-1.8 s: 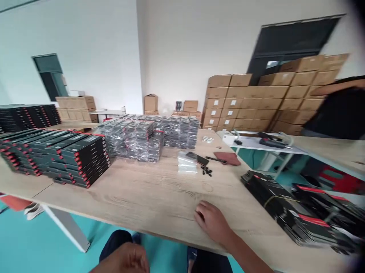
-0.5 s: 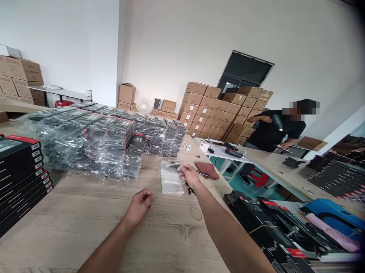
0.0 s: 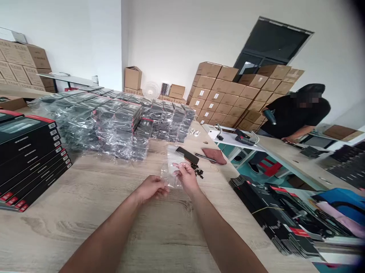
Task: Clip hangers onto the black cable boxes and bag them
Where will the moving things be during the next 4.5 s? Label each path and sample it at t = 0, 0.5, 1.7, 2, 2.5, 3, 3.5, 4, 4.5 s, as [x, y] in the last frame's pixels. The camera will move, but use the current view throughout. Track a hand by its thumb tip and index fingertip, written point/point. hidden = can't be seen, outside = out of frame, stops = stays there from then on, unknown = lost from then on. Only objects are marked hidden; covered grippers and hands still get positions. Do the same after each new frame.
black cable box with red top: hidden hidden [37, 105] [99, 141] [176, 201] [157, 198] [163, 204] [163, 206] [162, 201]
clear plastic bag: [172, 174] [166, 179] [197, 164] [200, 164] [191, 159] [187, 149] [184, 188] [187, 196] [182, 194]
left hand: [169, 180]/[167, 184] [167, 176]/[160, 183] [34, 126]/[35, 107] [88, 128]/[98, 121] [168, 168]/[181, 178] [165, 174]/[172, 179] [170, 186]/[171, 176] [171, 189]/[165, 172] [167, 183]/[169, 173]
right hand: [180, 164]/[180, 166] [169, 181]/[169, 182] [210, 163]/[209, 169] [211, 163]/[211, 170] [180, 164]/[177, 166] [191, 155]/[189, 156] [175, 180]/[172, 179] [177, 175]/[174, 175] [177, 175]/[171, 174]

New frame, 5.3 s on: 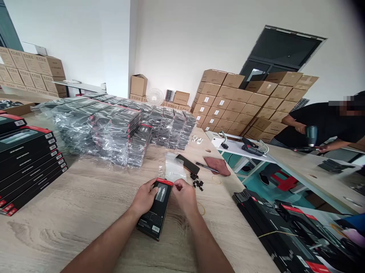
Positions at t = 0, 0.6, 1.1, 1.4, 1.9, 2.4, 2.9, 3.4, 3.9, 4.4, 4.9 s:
black cable box with red top: [156, 209] [157, 207] [161, 192] [162, 187] [166, 187] [165, 187] [181, 183] [144, 135] [143, 130] stops
clear plastic bag: [173, 202] [171, 195] [165, 169] [171, 169] [167, 183] [165, 189] [177, 190] [143, 138] [142, 132] stops
black cable box with red top: hidden hidden hidden hidden hidden hidden hidden outside outside outside [126, 184]
left hand: [158, 187]/[161, 178] [158, 186]/[162, 179] [154, 178]/[154, 171] [159, 183]/[156, 170] [154, 202]/[154, 193] [160, 200]/[159, 193] [169, 197]/[165, 204] [141, 140]/[141, 141] [127, 193]/[123, 195] outside [116, 197]/[115, 189]
right hand: [174, 185]/[173, 187] [173, 180]/[172, 181] [174, 177]/[171, 172] [172, 182]/[170, 175] [168, 193]/[166, 183] [168, 188]/[167, 181] [191, 175]/[188, 173] [168, 186]/[166, 192] [166, 190]/[163, 193] [164, 188]/[169, 196] [175, 181]/[179, 169]

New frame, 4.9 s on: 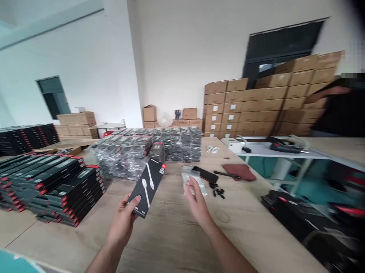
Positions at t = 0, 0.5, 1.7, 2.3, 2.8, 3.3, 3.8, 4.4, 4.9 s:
black cable box with red top: [147, 187] [194, 229] [174, 215] [173, 216] [172, 218] [172, 218] [175, 223] stops
clear plastic bag: hidden hidden [192, 179] [190, 180] [196, 168] [193, 180] [192, 182] stops
left hand: [141, 197]/[141, 193] [190, 203]/[198, 212] [177, 194]/[181, 193] [173, 197]/[176, 197] [174, 197]/[177, 198] [174, 197]/[178, 197] [177, 200]/[177, 189] [178, 203]/[181, 198] [183, 203]/[184, 187]
right hand: [186, 185]/[189, 177] [191, 194]/[196, 182] [197, 173]/[197, 175] [196, 191]/[193, 184] [203, 160]/[205, 166] [197, 169]/[198, 169] [196, 184]/[197, 188] [196, 181]/[197, 184] [194, 186]/[194, 189]

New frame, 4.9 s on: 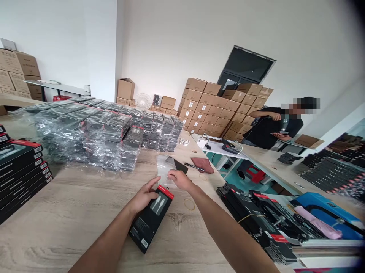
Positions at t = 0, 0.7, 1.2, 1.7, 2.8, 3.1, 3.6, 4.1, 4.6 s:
clear plastic bag: [167, 171] [174, 169] [162, 191] [158, 192] [168, 195] [171, 200] [168, 199] stops
left hand: [160, 196]/[161, 179] [163, 193]/[165, 193] [160, 192]/[162, 194] [158, 189]/[161, 193] [160, 204]/[157, 184] [159, 201]/[152, 182] [159, 195]/[159, 188] [157, 192]/[156, 185] [157, 190]/[156, 184]
right hand: [169, 177]/[169, 180] [183, 163]/[179, 165] [167, 186]/[166, 182] [161, 191]/[161, 182] [165, 189]/[161, 189] [168, 189]/[165, 186] [168, 187]/[164, 184] [166, 188]/[169, 188] [170, 188]/[169, 191]

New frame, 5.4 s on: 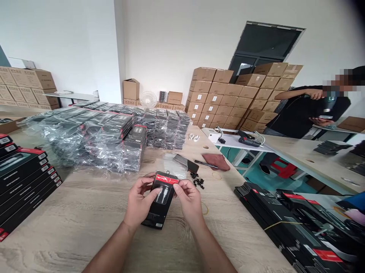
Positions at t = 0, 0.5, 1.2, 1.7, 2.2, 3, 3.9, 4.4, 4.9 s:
black cable box with red top: [160, 200] [161, 196] [162, 191] [178, 182] [137, 134] [135, 131] stops
clear plastic bag: [168, 180] [166, 185] [162, 192] [173, 189] [135, 138] [134, 134] stops
black cable box with red top: hidden hidden hidden outside outside [23, 177] [176, 213] [158, 226] [155, 228]

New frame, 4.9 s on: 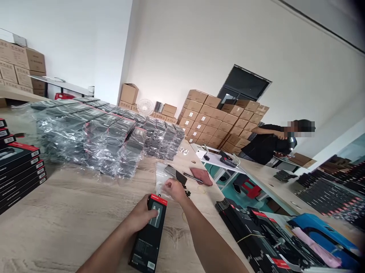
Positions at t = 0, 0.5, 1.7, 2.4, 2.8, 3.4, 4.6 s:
black cable box with red top: [149, 234] [149, 237] [158, 239] [159, 230] [156, 230] [148, 232] [161, 238]
clear plastic bag: [165, 179] [166, 179] [182, 158] [161, 199] [157, 206] [170, 191] [156, 201]
left hand: [157, 211]/[158, 198] [157, 216]/[158, 195] [164, 217]/[165, 193] [162, 201]/[162, 203] [159, 199]/[157, 203] [153, 207]/[153, 194] [158, 204]/[159, 202]
right hand: [163, 187]/[165, 187] [167, 185]/[165, 186] [185, 158]/[181, 162] [166, 195]/[163, 197] [167, 199]/[166, 201] [175, 191]/[171, 191] [167, 194]/[163, 193]

